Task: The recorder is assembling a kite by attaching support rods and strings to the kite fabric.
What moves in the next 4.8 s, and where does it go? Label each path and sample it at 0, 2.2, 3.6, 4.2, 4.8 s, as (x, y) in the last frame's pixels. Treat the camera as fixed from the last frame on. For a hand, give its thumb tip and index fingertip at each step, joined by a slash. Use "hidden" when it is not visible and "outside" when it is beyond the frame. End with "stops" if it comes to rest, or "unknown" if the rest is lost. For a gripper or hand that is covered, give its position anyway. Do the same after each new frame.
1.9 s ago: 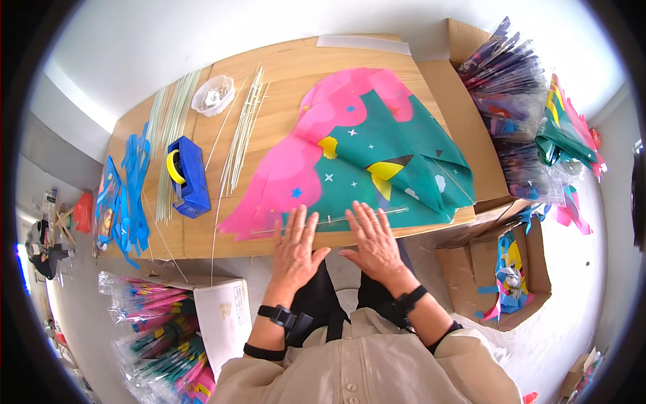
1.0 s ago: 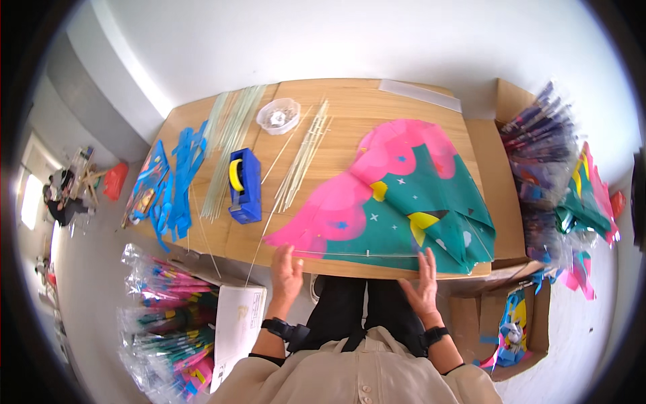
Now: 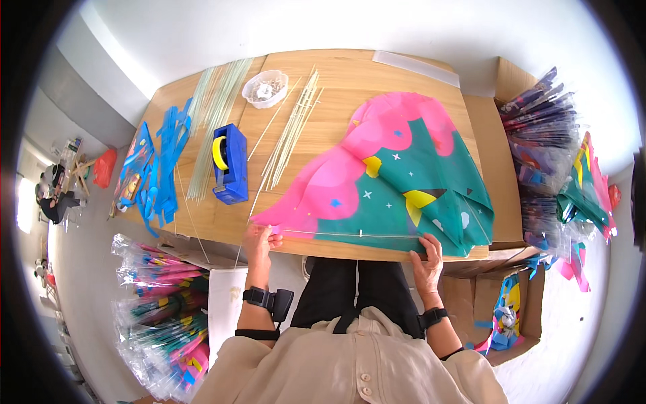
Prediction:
strip of clear tape: hidden hidden hidden (349, 231) (362, 225)
left hand: (271, 226)/(267, 227) (213, 191)/(206, 189) (237, 210)/(225, 211) (339, 229)/(335, 222) (354, 223)/(356, 224)
right hand: (415, 254)/(421, 241) (402, 245)/(407, 245) (401, 245)/(405, 245) (398, 242)/(402, 243) (375, 243)/(377, 240)

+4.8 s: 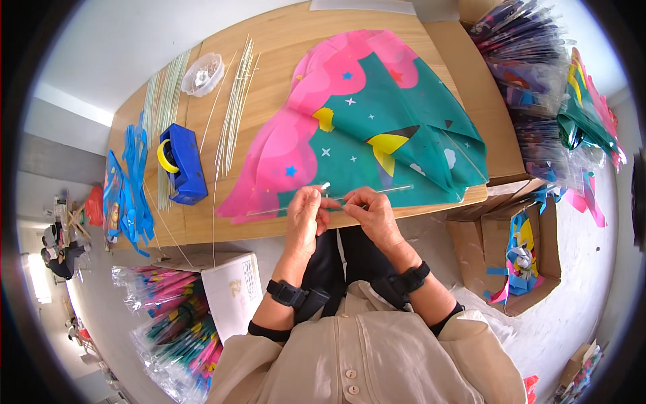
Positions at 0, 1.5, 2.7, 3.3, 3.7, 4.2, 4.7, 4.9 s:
strip of clear tape: (325, 189) (336, 174) (310, 185) (317, 199) (319, 200) (318, 200) (313, 204) hidden
left hand: (314, 189)/(319, 190) (329, 196)/(334, 176) (307, 194)/(307, 184) (307, 203)/(314, 203) (310, 204)/(317, 205) (312, 201)/(317, 205) (309, 206)/(307, 201) (316, 217)/(311, 194)
right hand: (346, 206)/(348, 202) (356, 217)/(348, 206) (339, 232)/(338, 196) (342, 232)/(338, 194) (343, 232)/(337, 195) (342, 238)/(330, 202) (340, 239)/(328, 203) (341, 239)/(335, 196)

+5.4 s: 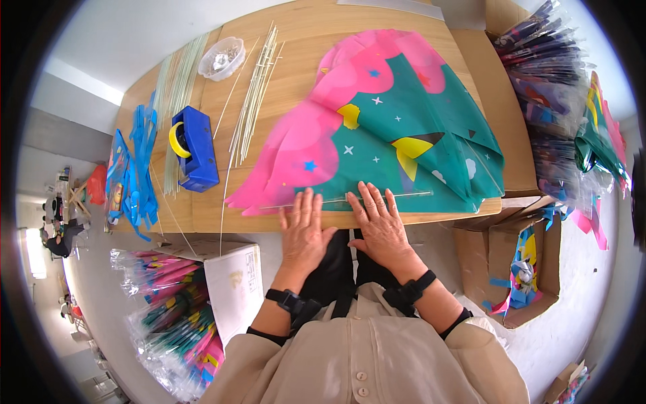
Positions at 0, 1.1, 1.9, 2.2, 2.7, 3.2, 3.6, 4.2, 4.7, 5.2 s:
pink and green kite fabric: (338, 169) (391, 90) (396, 83) stops
thin rod with white connector: (343, 200) (411, 92) hidden hidden hidden hidden hidden hidden hidden hidden
thin rod with white connector: hidden hidden hidden (259, 80) (354, 171) (354, 171) (352, 176) (342, 180) (342, 177) (336, 181)
left hand: (331, 229)/(318, 196) (257, 181)/(255, 180) (251, 127)/(248, 125) (241, 133)/(242, 129) (265, 191)/(268, 187) (285, 188)/(283, 175) (302, 199)/(291, 179) (298, 197)/(282, 179) stops
right hand: (353, 246)/(353, 194) (429, 139)/(435, 139) (405, 139)/(409, 111) (406, 136)/(414, 105) (383, 179)/(383, 161) (367, 173)/(370, 171) (368, 177)/(368, 173) (358, 182)/(357, 178) (356, 179)/(357, 177) (347, 181)/(345, 180)

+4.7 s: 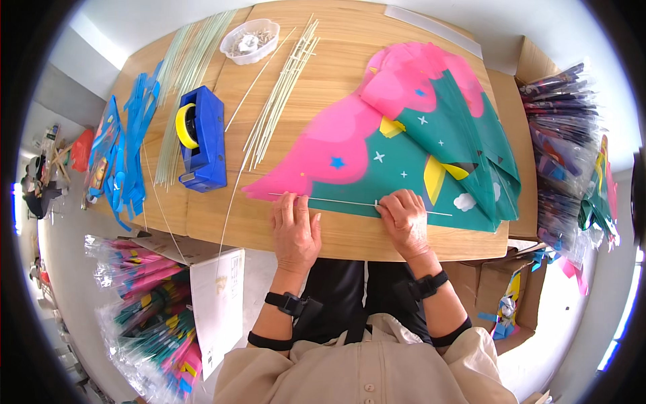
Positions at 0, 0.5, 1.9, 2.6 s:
long thin stick: (229, 209) (229, 209) (229, 209) (243, 211)
left hand: (316, 216)/(304, 196) (314, 216)/(305, 197) (300, 219)/(291, 200) (248, 249)/(246, 252)
right hand: (384, 208)/(387, 207) (374, 208)/(374, 208) (370, 208)/(373, 206) (262, 243)/(267, 248)

